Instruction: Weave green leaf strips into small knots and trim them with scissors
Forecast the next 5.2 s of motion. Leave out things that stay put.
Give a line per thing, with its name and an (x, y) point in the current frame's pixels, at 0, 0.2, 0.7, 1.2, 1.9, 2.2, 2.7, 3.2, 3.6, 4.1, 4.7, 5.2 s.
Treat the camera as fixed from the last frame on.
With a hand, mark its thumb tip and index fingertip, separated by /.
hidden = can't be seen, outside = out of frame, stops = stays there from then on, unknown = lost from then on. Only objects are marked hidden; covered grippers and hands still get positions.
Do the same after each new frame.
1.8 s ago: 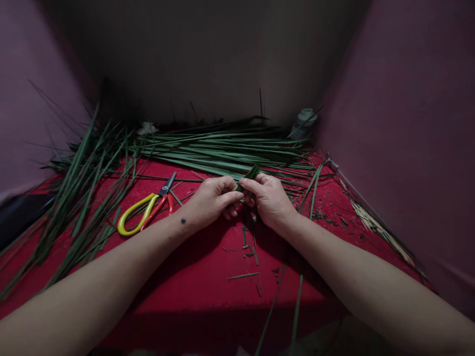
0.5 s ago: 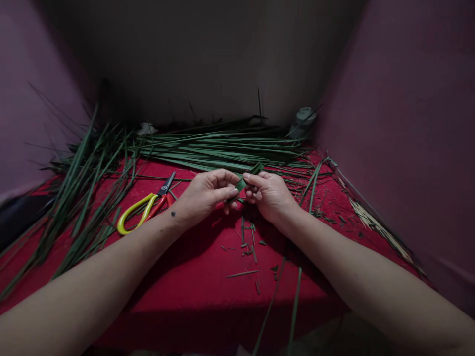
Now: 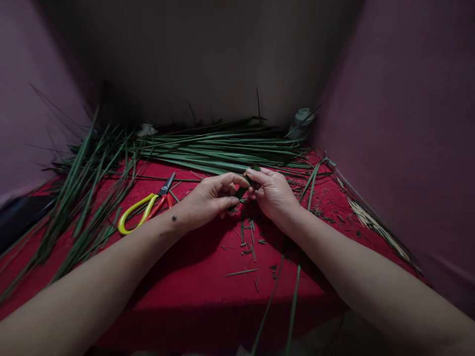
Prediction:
short green leaf strip: (243, 189) (242, 191) (236, 185) (235, 186) (233, 180) (229, 179) (225, 175) (225, 177) (228, 180) (230, 183) (232, 184) (237, 191)
short green leaf strip: (250, 171) (249, 172) (245, 172) (243, 176) (245, 178) (247, 175) (249, 174) (243, 184) (241, 187) (243, 187) (250, 184) (262, 181)
left hand: (243, 200)/(250, 190) (244, 199)/(252, 187) (241, 191)/(241, 176) (240, 190)/(243, 172) (237, 188)/(234, 173) (233, 187)/(232, 171) (231, 186)/(226, 172) (232, 184)/(225, 179) (233, 188)/(226, 183) (233, 187)/(229, 189) (237, 188)/(228, 197) (241, 196)/(234, 202)
right hand: (246, 171)/(254, 176) (245, 172)/(252, 178) (241, 180)/(245, 177) (247, 172)/(250, 176) (249, 171)/(255, 175) (254, 167)/(259, 170) (256, 167)/(265, 169) (247, 174)/(256, 175) (243, 177)/(252, 178) (244, 184)/(249, 179) (237, 180)/(243, 179) (240, 177)/(253, 184)

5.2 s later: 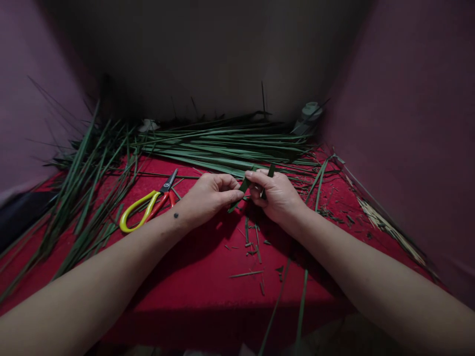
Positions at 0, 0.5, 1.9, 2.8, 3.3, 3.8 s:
short green leaf strip: (242, 189) (247, 186) (245, 185) (244, 179) (236, 177) (233, 176)
short green leaf strip: (268, 179) (271, 179) (272, 177) (271, 179) (263, 177) (259, 183)
left hand: (246, 195)/(239, 201) (242, 204)/(244, 201) (245, 196)/(240, 193) (243, 184)/(239, 194) (240, 178)/(235, 188) (238, 176)/(234, 181)
right hand: (245, 174)/(258, 182) (257, 167)/(258, 172) (251, 168)/(247, 172) (254, 162)/(242, 170) (254, 171)/(252, 169) (256, 164)/(244, 167)

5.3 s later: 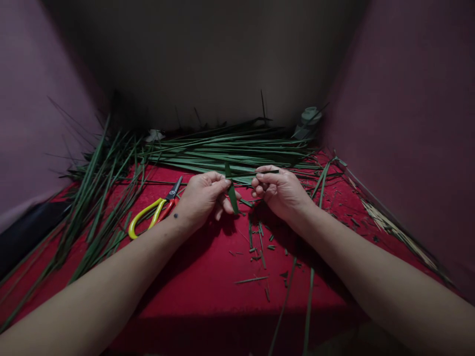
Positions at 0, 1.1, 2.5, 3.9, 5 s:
short green leaf strip: (266, 173) (241, 198) (243, 207) (239, 206) (241, 209)
left hand: (235, 181)/(232, 190) (236, 183)/(238, 187) (244, 184)/(238, 195) (238, 184)/(234, 187) (242, 189)/(232, 195)
right hand: (258, 178)/(259, 170) (240, 194)/(241, 203) (237, 198)/(239, 207) (233, 202)/(240, 201) (235, 206)/(241, 203)

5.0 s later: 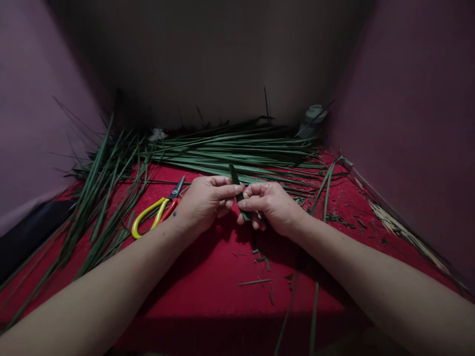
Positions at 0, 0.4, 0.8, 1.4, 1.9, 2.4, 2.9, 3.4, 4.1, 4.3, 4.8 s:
left hand: (246, 188)/(235, 194) (243, 184)/(230, 190) (243, 184)/(230, 189) (239, 190)/(225, 192) (241, 196)/(231, 194) (241, 188)/(235, 193) (239, 183)/(235, 193) (239, 182)/(237, 195) (244, 185)/(241, 199) (243, 187)/(238, 201) (243, 186)/(236, 204)
right hand: (239, 206)/(245, 203) (238, 208)/(244, 205) (238, 208)/(245, 205) (240, 200)/(234, 196) (237, 198)/(238, 202) (239, 193)/(242, 198) (240, 194)/(245, 191) (241, 194)/(249, 191) (243, 196)/(250, 192) (242, 196)/(249, 190) (241, 192)/(243, 194)

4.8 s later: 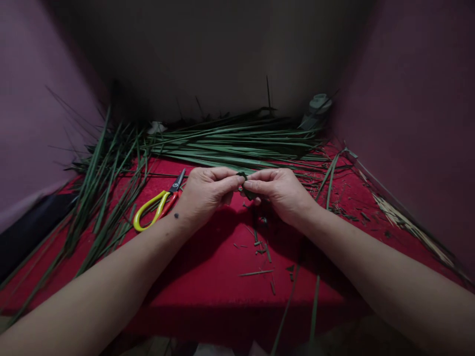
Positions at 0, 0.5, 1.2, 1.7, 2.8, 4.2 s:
left hand: (244, 178)/(237, 196) (204, 178)/(204, 175) (245, 182)/(236, 193) (243, 170)/(235, 181) (241, 172)/(240, 182) (248, 183)/(247, 188)

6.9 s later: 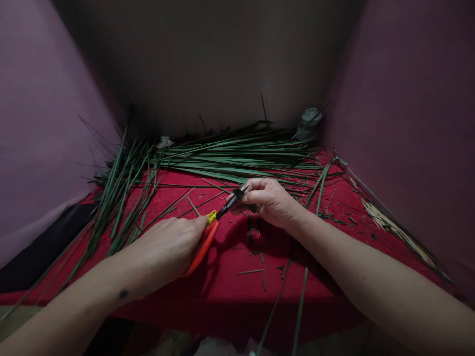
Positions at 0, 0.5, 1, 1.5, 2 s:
yellow and orange scissors: hidden (191, 212) (183, 211) (173, 209) (173, 209)
right hand: (242, 201)/(248, 199) (240, 198)/(246, 197) (240, 190)/(245, 187) (245, 188)/(251, 184) (243, 189)/(249, 189)

